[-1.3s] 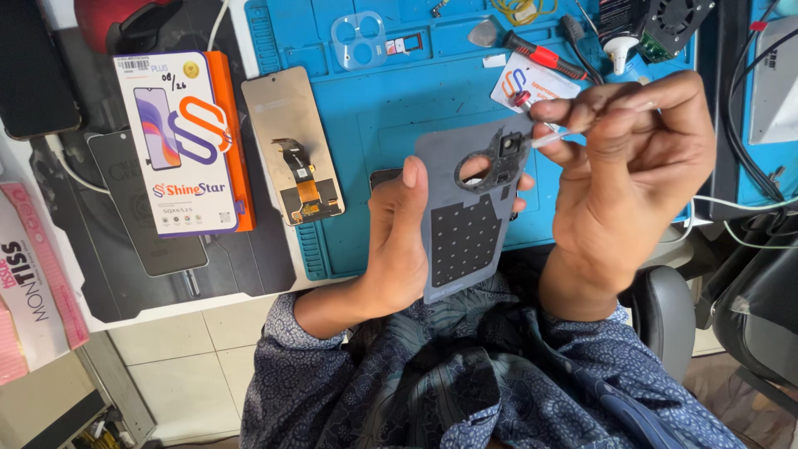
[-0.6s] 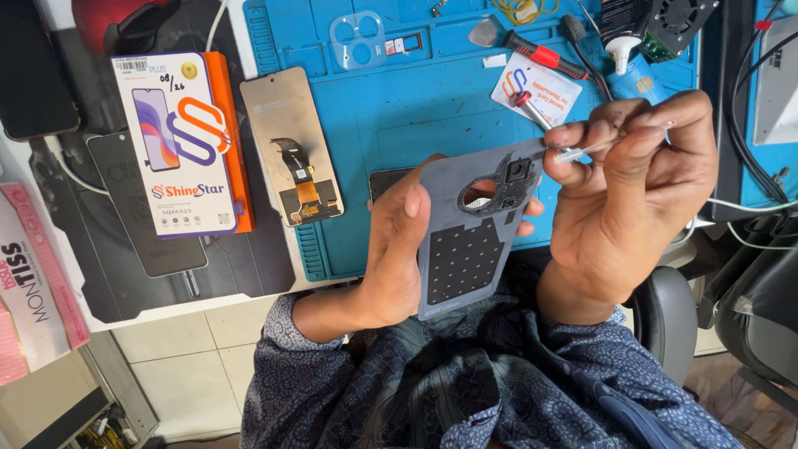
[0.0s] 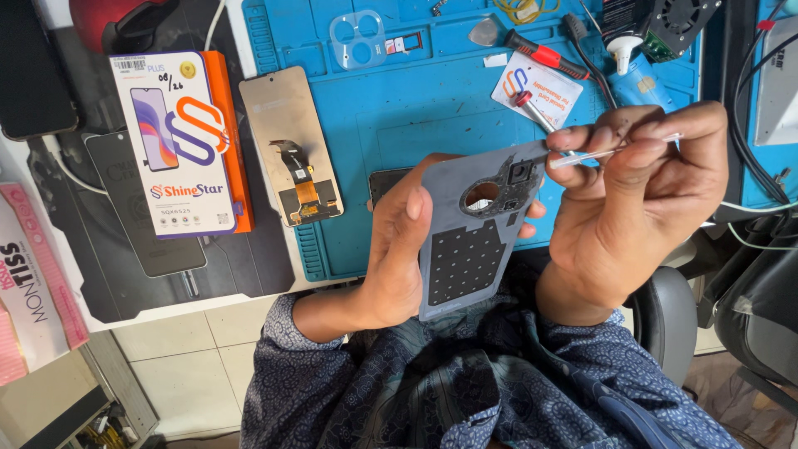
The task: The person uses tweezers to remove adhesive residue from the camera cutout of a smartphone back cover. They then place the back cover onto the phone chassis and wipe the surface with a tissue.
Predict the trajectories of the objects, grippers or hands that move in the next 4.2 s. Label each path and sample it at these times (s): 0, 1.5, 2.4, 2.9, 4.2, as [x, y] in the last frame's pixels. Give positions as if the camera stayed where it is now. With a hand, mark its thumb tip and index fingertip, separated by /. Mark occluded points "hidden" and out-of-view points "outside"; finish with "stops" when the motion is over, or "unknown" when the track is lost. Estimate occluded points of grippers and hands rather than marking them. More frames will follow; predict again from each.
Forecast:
thin white-tipped swab: [611, 151] [615, 158] [585, 183] [571, 181] [582, 168]
left hand: [414, 194]/[491, 174] [411, 192]/[502, 179] [408, 186]/[498, 175] [417, 195]/[495, 170] [418, 171]/[495, 153]
right hand: [637, 147]/[633, 156] [648, 151]/[640, 159] [606, 183]/[637, 177] [589, 182]/[632, 179] [604, 153]/[624, 166]

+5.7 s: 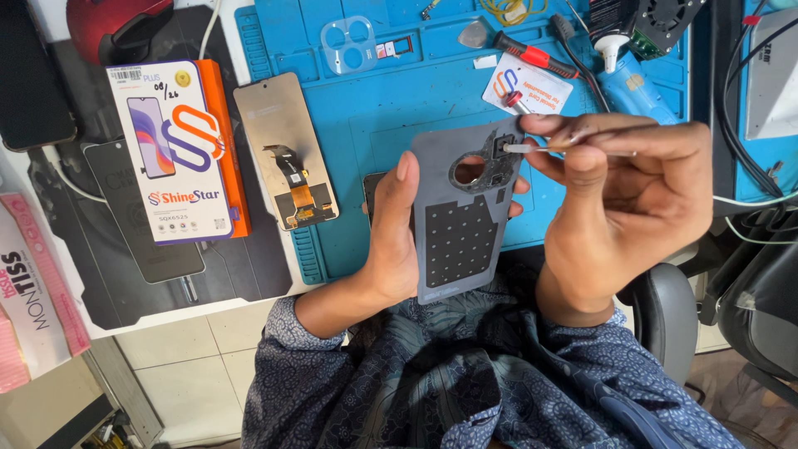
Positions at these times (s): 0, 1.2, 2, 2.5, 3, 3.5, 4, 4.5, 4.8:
phone back cover, yellow with grey inside: [464, 208] [465, 209] [466, 209] [464, 209] [462, 206] [458, 206] [455, 207] [467, 227] [466, 229]
thin white-tipped swab: [564, 150] [559, 155] [571, 142] [553, 152] [546, 150] [561, 142] [538, 154] [599, 146] [604, 146]
left hand: [396, 152]/[493, 154] [403, 174]/[481, 148] [404, 167]/[480, 149] [405, 177]/[484, 155] [402, 168]/[480, 149] [396, 167]/[475, 148] [391, 163]/[480, 154] [395, 188]/[487, 171] [397, 185]/[491, 171]
right hand: [579, 137]/[600, 147] [579, 142]/[604, 152] [594, 115]/[605, 139] [567, 132]/[597, 151] [558, 132]/[591, 151] [584, 118]/[602, 138] [556, 141]/[581, 158] [630, 133]/[621, 159] [637, 140]/[622, 161]

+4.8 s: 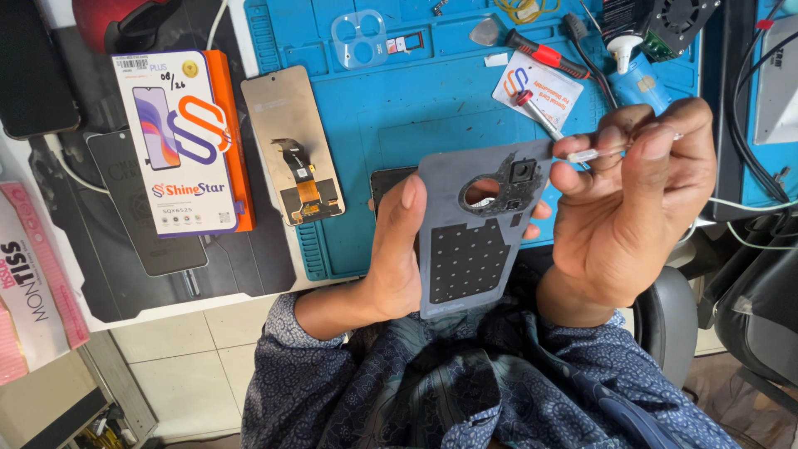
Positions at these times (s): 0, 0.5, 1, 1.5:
thin white-tipped swab: [616, 148] [614, 151] [614, 151] [638, 135]
left hand: [409, 181]/[502, 170] [411, 183]/[502, 169] [422, 204]/[500, 187] [547, 276]/[507, 207]
right hand: [651, 142]/[634, 164] [656, 138]/[635, 163] [662, 134]/[636, 162] [684, 125]/[660, 151]

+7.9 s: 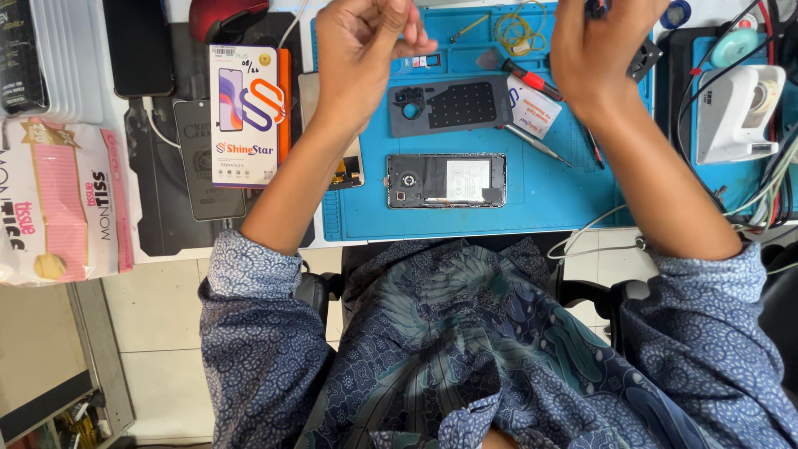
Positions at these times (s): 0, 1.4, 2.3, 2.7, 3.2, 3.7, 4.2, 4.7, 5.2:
curved metal tweezers: hidden [496, 82] [496, 94] [508, 87] [512, 110] [512, 120] [513, 132] [512, 142] [505, 145]
tiny white cotton wad: hidden hidden hidden [480, 80] [485, 103] [484, 113] [482, 123] [478, 135] [478, 137]
left hand: [405, 2]/[415, 21] [463, 58]/[470, 74] [482, 92]/[466, 81] [449, 95]/[431, 30] [453, 133]/[449, 83] [483, 120]/[473, 102] [490, 128]/[478, 118] [489, 144]/[479, 124] [487, 146]/[483, 124]
right hand: outside/[581, 1] [489, 88]/[504, 67] [494, 98]/[501, 81] [506, 92]/[513, 86] [512, 112]/[517, 103] [513, 123]/[523, 113] [509, 138]/[530, 119] [507, 146]/[530, 124] [499, 147]/[519, 125]

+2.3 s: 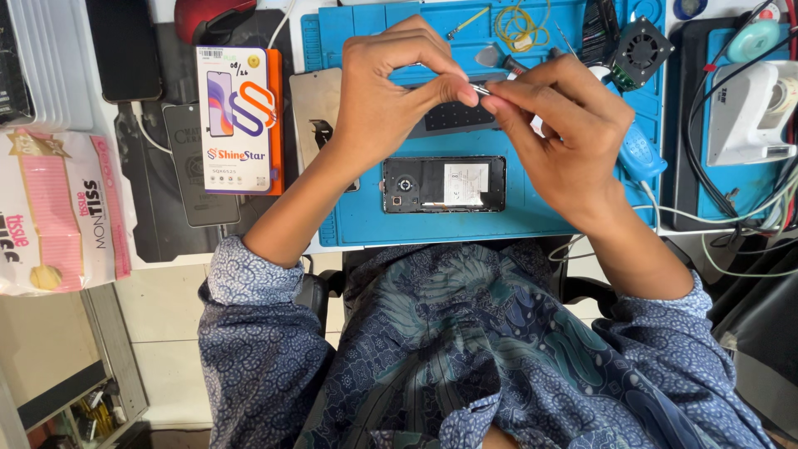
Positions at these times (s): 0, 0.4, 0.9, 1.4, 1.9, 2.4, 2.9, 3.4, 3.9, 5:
phone back cover, yellow with grey inside: [451, 112] [451, 112] [451, 112] [451, 112] [451, 112] [451, 112] [451, 112] [451, 112] [451, 112] [433, 116]
curved metal tweezers: [491, 95] [505, 85] [509, 110] [509, 122] [510, 137] [508, 150] [501, 153] [514, 127] [526, 121] [498, 116]
tiny white cotton wad: hidden [476, 77] [481, 103] [478, 115] [476, 129] [471, 143] [472, 146] [485, 119] [496, 118] [458, 108]
left hand: [477, 93]/[459, 80] [443, 92]/[422, 22] [447, 136]/[441, 84] [477, 127]/[465, 110] [484, 136]/[471, 126] [482, 154]/[472, 134] [481, 156]/[475, 135] [446, 148]/[419, 42] [401, 147]/[385, 68] [403, 148]/[427, 65]
right hand: [490, 99]/[497, 82] [503, 91]/[511, 84] [509, 112]/[515, 103] [510, 126]/[520, 114] [505, 144]/[527, 123] [503, 153]/[527, 131] [494, 154]/[515, 134] [512, 130]/[528, 110] [523, 120]/[534, 108] [487, 119]/[500, 109]

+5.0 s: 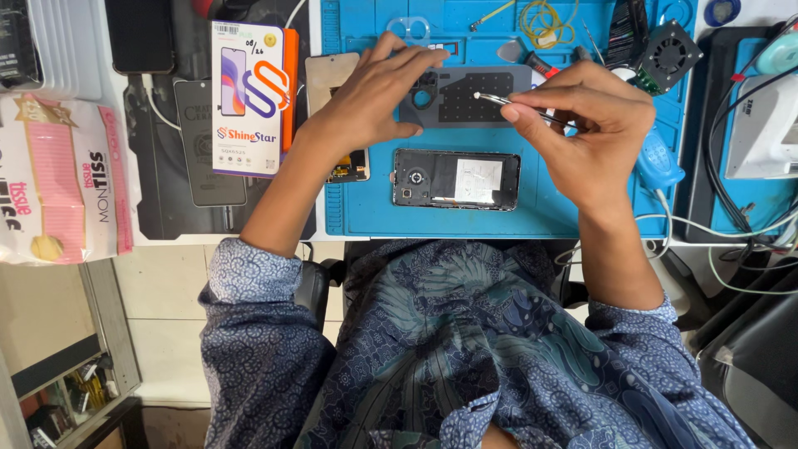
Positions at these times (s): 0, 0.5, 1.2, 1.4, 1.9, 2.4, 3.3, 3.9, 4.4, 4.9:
phone back cover, yellow with grey inside: [464, 97] [475, 88] [468, 64] [468, 75] [450, 139] [451, 115] [453, 98] stops
curved metal tweezers: [517, 106] [528, 105] [500, 95] [522, 105] [536, 135] [540, 134] [528, 141] [527, 149] [524, 149] [530, 148]
tiny white cotton wad: [478, 95] [492, 96] [466, 85] [479, 92] [497, 134] [501, 134] [494, 130] [494, 136] [492, 134] [493, 142]
left hand: [414, 135]/[445, 49] [419, 141]/[444, 29] [443, 141]/[440, 18] [455, 182]/outside [387, 114]/[524, 55] [398, 126]/[517, 55] [384, 99]/[525, 54] [385, 96]/[526, 58] [387, 95]/[523, 56] [389, 101]/[526, 67]
right hand: [506, 108]/[521, 99] [522, 104]/[533, 98] [492, 94]/[501, 87] [507, 95]/[522, 86] [549, 146]/[551, 130] [566, 143]/[550, 119] [541, 158]/[538, 140] [544, 173]/[542, 157] [532, 167]/[528, 151] [534, 161]/[546, 140]

